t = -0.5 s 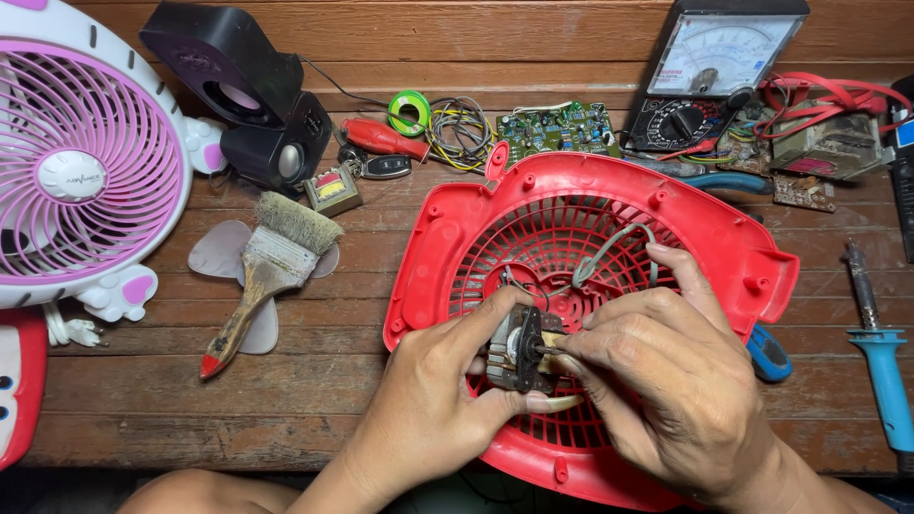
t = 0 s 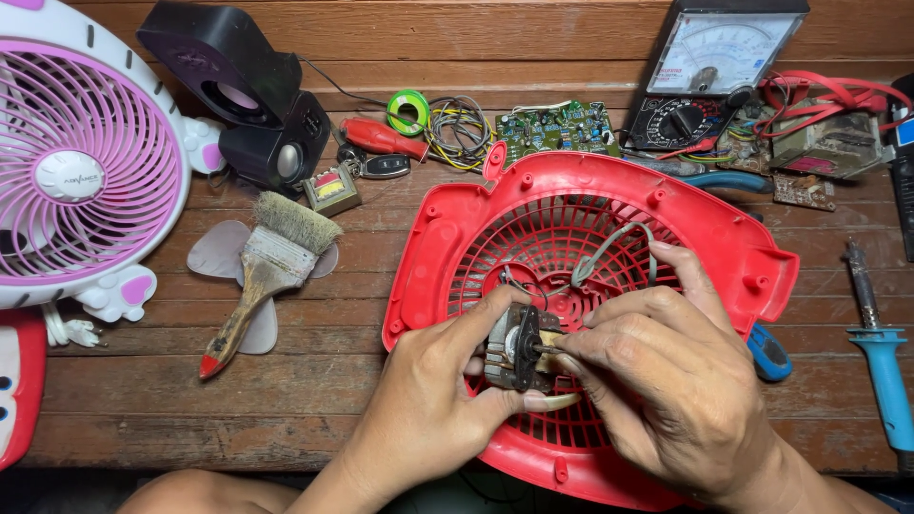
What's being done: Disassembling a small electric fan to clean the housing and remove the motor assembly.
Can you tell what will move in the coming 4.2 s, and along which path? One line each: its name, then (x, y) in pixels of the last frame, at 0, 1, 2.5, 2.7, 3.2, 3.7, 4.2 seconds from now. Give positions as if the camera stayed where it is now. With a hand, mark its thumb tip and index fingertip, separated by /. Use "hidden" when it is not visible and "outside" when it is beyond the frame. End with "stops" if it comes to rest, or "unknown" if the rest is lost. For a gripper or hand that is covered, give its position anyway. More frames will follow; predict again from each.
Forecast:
small metal fan motor: (520, 348) (523, 349) (562, 314) (569, 323) (568, 328) stops
left hand: (547, 402)/(536, 310) (547, 398)/(535, 302) (512, 267)/(561, 262) (527, 269)/(553, 252) (530, 279)/(533, 250) (531, 281)/(536, 250) (535, 280)/(546, 252)
right hand: (563, 359)/(564, 356) (559, 365)/(555, 355) (558, 382)/(598, 277) (608, 325)/(608, 303) (606, 332)/(601, 318) stops

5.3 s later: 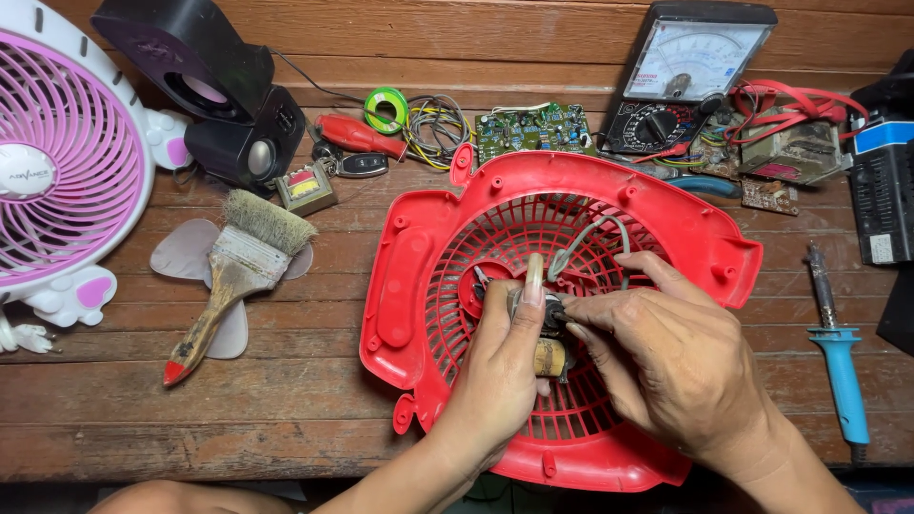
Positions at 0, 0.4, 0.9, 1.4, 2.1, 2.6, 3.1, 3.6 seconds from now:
left hand: (534, 282)/(549, 302) (532, 282)/(545, 312) (533, 280)/(546, 310) (535, 282)/(550, 302) (525, 290)/(541, 289) (523, 296)/(539, 283) (531, 294)/(540, 291) (529, 295)/(539, 293)

